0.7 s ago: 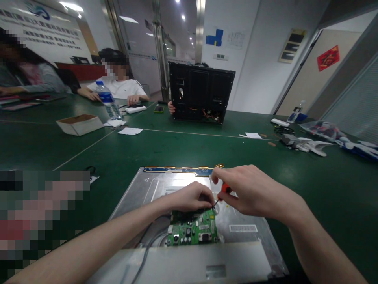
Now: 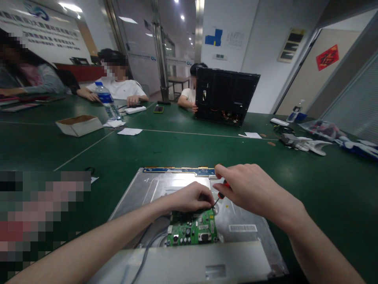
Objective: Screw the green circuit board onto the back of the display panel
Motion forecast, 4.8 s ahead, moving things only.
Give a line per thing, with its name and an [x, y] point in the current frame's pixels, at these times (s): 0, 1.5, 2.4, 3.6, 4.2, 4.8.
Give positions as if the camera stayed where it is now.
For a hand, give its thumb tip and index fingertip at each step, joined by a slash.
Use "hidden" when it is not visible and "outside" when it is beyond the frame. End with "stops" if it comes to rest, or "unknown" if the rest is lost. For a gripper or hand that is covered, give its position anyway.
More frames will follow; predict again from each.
right hand: [217, 184]/[221, 181] [217, 183]/[220, 183] [222, 192]/[222, 188] [216, 192]/[219, 186] [220, 188]/[222, 185] [218, 190]/[220, 189]

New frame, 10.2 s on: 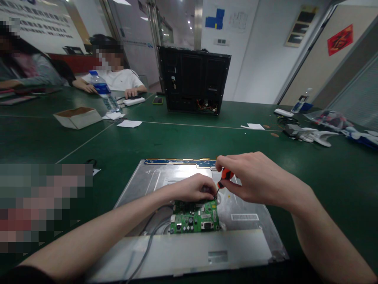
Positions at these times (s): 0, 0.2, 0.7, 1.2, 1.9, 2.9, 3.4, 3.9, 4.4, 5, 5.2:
orange and black screwdriver: [224, 178] [224, 178] [224, 177] [224, 177] [225, 175] [239, 168] [245, 173] [239, 173] [238, 173] [240, 176] [244, 174]
left hand: [213, 199]/[216, 200] [213, 200]/[215, 201] [214, 199]/[215, 201] [213, 200]/[215, 202] [215, 200]/[215, 201] [192, 175]/[194, 172] [188, 188]/[189, 191] [209, 224]/[216, 226] [215, 225]/[218, 227] stops
right hand: [225, 179]/[224, 176] [226, 179]/[224, 175] [226, 178]/[224, 174] [226, 179]/[225, 174] [222, 178]/[223, 172] [236, 170]/[237, 160] [242, 173]/[242, 164] [235, 164]/[240, 163] [239, 161]/[242, 166] [241, 164]/[245, 169] [246, 163]/[249, 167]

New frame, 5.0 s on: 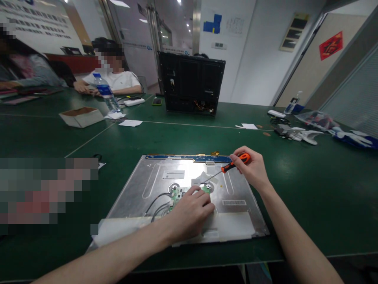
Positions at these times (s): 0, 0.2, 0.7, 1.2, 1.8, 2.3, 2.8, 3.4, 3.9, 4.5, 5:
orange and black screwdriver: [229, 166] [232, 164] [233, 164] [234, 165] [235, 165] [230, 176] [225, 180] [223, 179] [223, 185] [225, 195] [225, 191]
left hand: [205, 212]/[209, 212] [206, 211]/[209, 212] [208, 212]/[208, 211] [207, 210]/[208, 213] [210, 209]/[209, 211] [212, 231]/[214, 222] [213, 234]/[213, 217] [213, 233]/[213, 217] [213, 231]/[213, 217] [211, 231]/[211, 217] [212, 230]/[210, 220]
right hand: [230, 156]/[233, 160] [233, 155]/[237, 158] [235, 155]/[238, 159] [235, 156]/[239, 159] [236, 155]/[240, 160] [224, 164]/[229, 169] [219, 171]/[224, 175] [218, 171]/[223, 175] [218, 179]/[223, 182] [213, 196]/[216, 190] [214, 191]/[221, 190]

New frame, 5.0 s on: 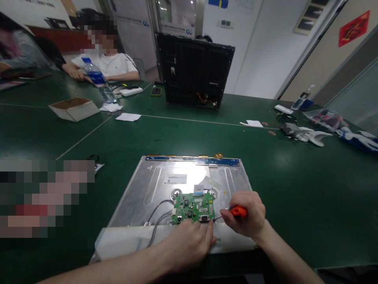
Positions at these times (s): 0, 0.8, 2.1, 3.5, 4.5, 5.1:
left hand: [215, 238]/[213, 227] [214, 222]/[213, 218] [209, 227]/[212, 220] [211, 218]/[212, 216] stops
right hand: [222, 211]/[229, 211] [223, 213]/[230, 208] [232, 218]/[224, 199] [228, 211]/[225, 195] [223, 214]/[222, 204] [223, 213]/[223, 202]

